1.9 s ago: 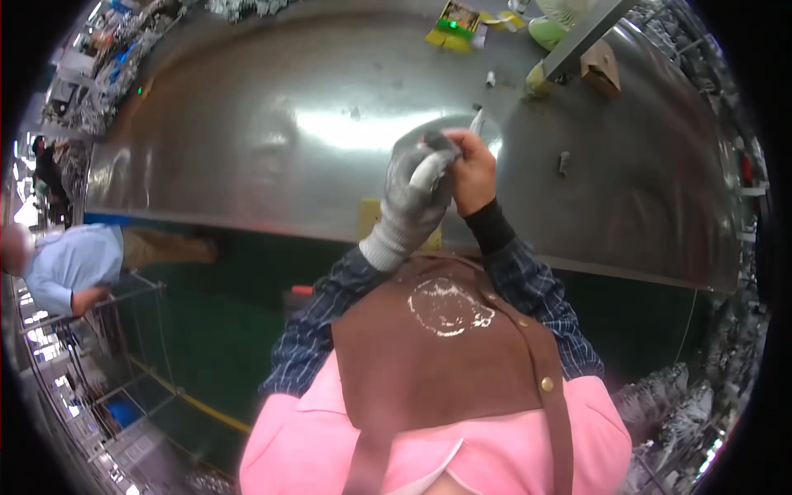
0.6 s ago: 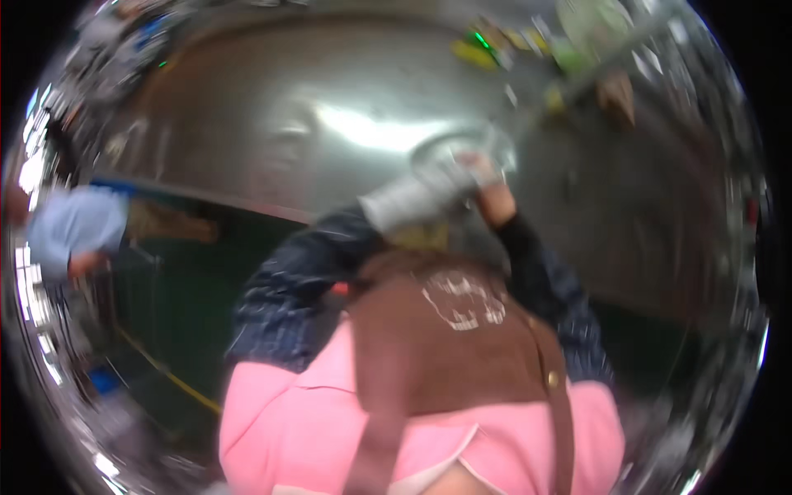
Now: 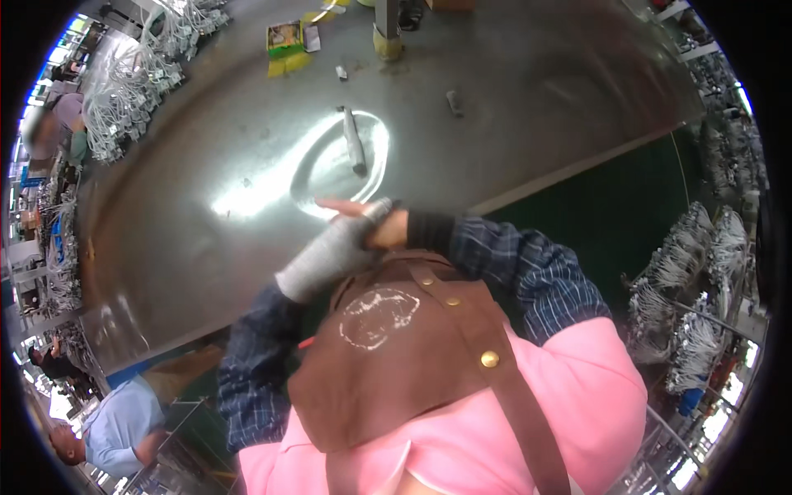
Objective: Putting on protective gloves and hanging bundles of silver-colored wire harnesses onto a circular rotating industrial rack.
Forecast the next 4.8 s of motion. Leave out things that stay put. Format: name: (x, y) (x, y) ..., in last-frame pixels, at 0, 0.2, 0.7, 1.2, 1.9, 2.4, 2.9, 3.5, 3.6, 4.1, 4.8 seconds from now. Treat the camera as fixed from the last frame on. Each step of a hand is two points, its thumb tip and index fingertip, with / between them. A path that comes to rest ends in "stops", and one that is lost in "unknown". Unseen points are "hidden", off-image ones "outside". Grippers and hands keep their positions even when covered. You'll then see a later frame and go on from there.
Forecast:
white tape-wrapped hand tool: (354, 141) (354, 141) (354, 141) (354, 141) (354, 141) (356, 137) (388, 66) (371, 68) (371, 68) hidden hidden
gray finger sleeve: (454, 103) (454, 103) (452, 103) (375, 184) (403, 152) hidden hidden hidden hidden hidden hidden
left hand: (380, 247)/(389, 196) (390, 218)/(381, 162) (341, 232)/(338, 221) (363, 204)/(346, 184) (346, 225)/(337, 210) (361, 241)/(350, 230) (360, 251)/(352, 239) (402, 258)/(406, 246) (421, 257)/(428, 249) (532, 273)/(532, 271) (628, 224)/(629, 225)
right hand: (353, 242)/(320, 204) (384, 183)/(368, 166) (455, 101)/(454, 93) (372, 183)/(369, 178) (404, 152)/(405, 148) (377, 147)/(357, 130) (395, 93)/(376, 81) (425, 238)/(421, 221) (457, 228)/(451, 213) (530, 312)/(532, 293) (619, 253)/(622, 246)

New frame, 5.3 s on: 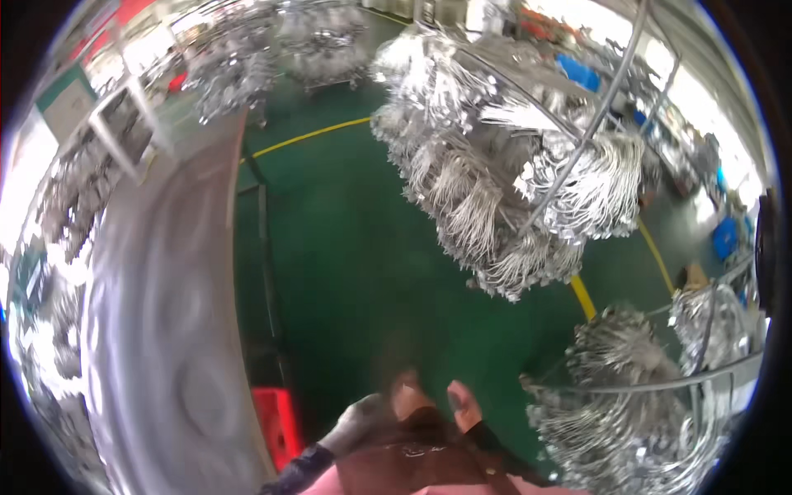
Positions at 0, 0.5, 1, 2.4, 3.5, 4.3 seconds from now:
bundle of silver cables with plugs: (415, 68) (415, 68) (415, 68) (406, 52) (400, 48) (386, 43)
left hand: (386, 407)/(386, 398) (356, 212)/(357, 212) (402, 75)/(404, 76) (396, 33)/(401, 33) (401, 23)/(404, 27) (388, 20)/(389, 28)
right hand: (456, 394)/(453, 380) (430, 179)/(437, 175) (443, 91)/(453, 89) (397, 37)/(411, 39) (389, 23)/(398, 26) (407, 57)/(410, 63)

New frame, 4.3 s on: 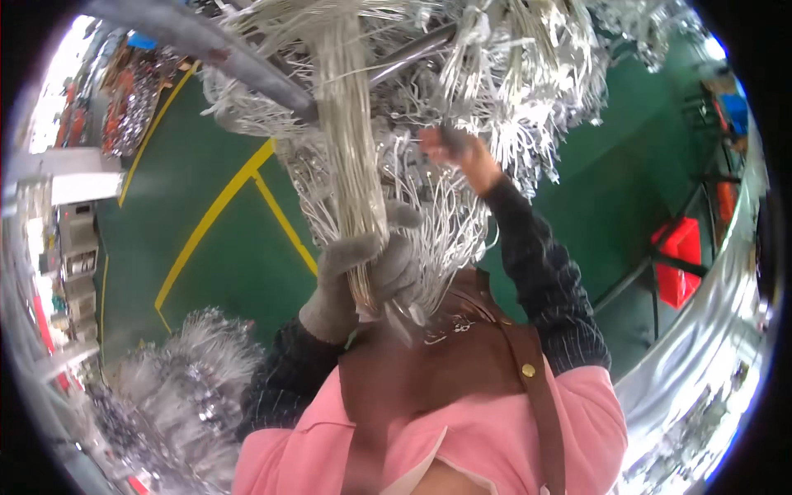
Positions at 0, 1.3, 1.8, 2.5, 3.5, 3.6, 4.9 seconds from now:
bundle of silver cables with plugs: (371, 235) (405, 321) (379, 344) (440, 299) (618, 277) (632, 274) (699, 107)
left hand: (371, 235)/(417, 216) (410, 402)/(428, 391) (375, 407)/(393, 405) (463, 362)/(467, 356) (627, 323)/(630, 321) (635, 320)/(639, 318) (730, 118)/(729, 117)
right hand: (445, 146)/(432, 143) (400, 303)/(377, 297) (393, 350)/(389, 326) (417, 333)/(416, 324) (652, 296)/(652, 287) (663, 293)/(663, 284) (702, 113)/(703, 110)

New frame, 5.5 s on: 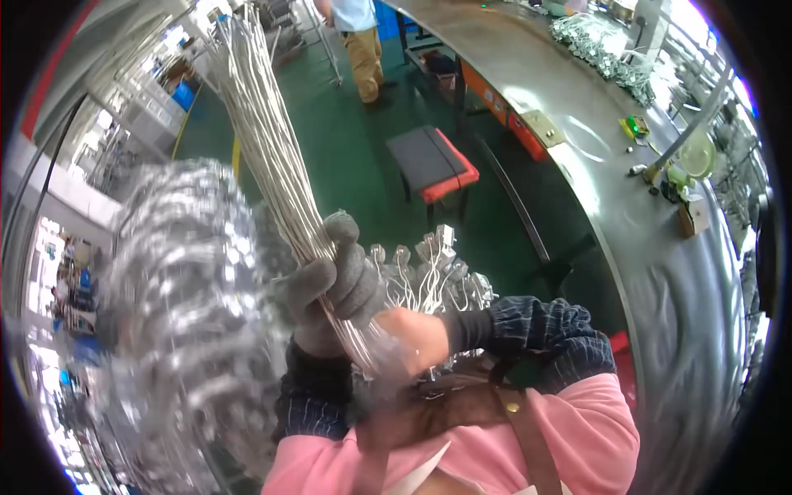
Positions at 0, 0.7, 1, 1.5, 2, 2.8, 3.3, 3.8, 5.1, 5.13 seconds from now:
bundle of silver cables with plugs: (369, 316) (314, 4) outside outside outside (518, 16) (525, 20) (537, 21) (511, 8) (511, 8)
left hand: (319, 267)/(352, 225) (305, 10)/(320, 6) outside outside outside (458, 45)/(460, 50) (480, 65)/(486, 71) (499, 60)/(503, 62) (419, 9)/(418, 3) (413, 7)/(411, 1)
right hand: (385, 383)/(364, 355) (298, 64)/(300, 64) (319, 18)/(323, 21) outside outside (550, 5)/(546, 8) outside (600, 29)/(598, 30) (466, 12)/(473, 8) (456, 10)/(463, 5)

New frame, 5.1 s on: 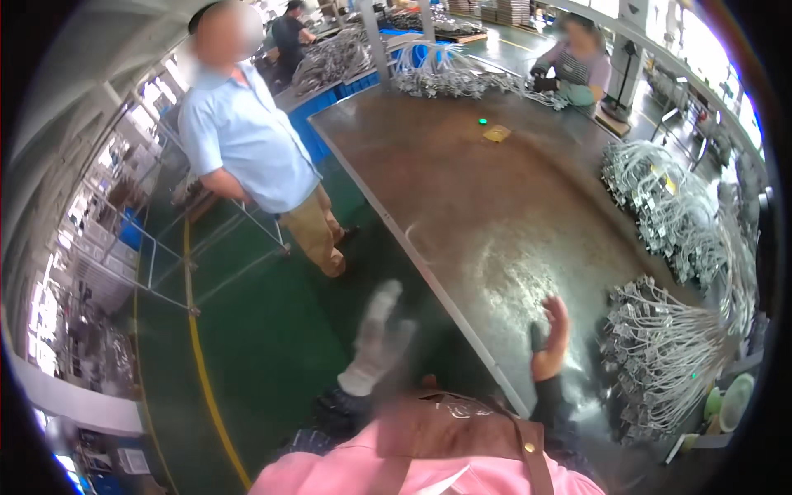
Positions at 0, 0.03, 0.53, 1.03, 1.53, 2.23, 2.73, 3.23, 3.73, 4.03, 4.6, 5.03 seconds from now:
left hand: (421, 326)/(413, 299) (405, 328)/(391, 299) (374, 346)/(355, 315) (416, 347)/(415, 346) (432, 360)/(435, 352) (418, 350)/(424, 339) (428, 355)/(429, 345) (436, 359)/(433, 352) stops
right hand: (551, 326)/(567, 303) (529, 328)/(548, 301) (455, 332)/(470, 295) (476, 353)/(473, 323) (481, 365)/(477, 335) (471, 367)/(456, 340) (473, 368)/(459, 342) (475, 371)/(463, 346) (477, 373)/(465, 350) (475, 373)/(464, 351) stops

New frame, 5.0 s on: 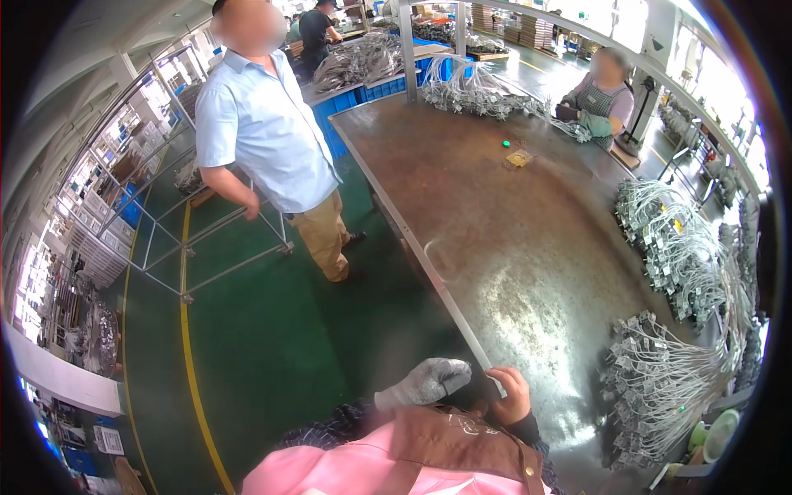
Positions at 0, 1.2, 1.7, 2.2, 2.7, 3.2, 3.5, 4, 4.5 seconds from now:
bundle of silver cables with plugs: (672, 384) (672, 384) (678, 416) (663, 418) (669, 397) stops
left hand: (468, 378)/(468, 374) (715, 365)/(709, 342) (722, 408)/(728, 384) (710, 403)/(715, 379) (688, 398)/(692, 385) (551, 413)/(557, 397) (446, 394)/(448, 385) (425, 390)/(430, 392) (328, 416)/(321, 396)
right hand: (496, 392)/(492, 373) (715, 412)/(723, 406) (701, 417)/(707, 417) (693, 422)/(702, 419) (705, 417)/(716, 411) (673, 427)/(689, 413) (624, 420)/(639, 405) (451, 399)/(441, 391) (346, 405)/(330, 388)

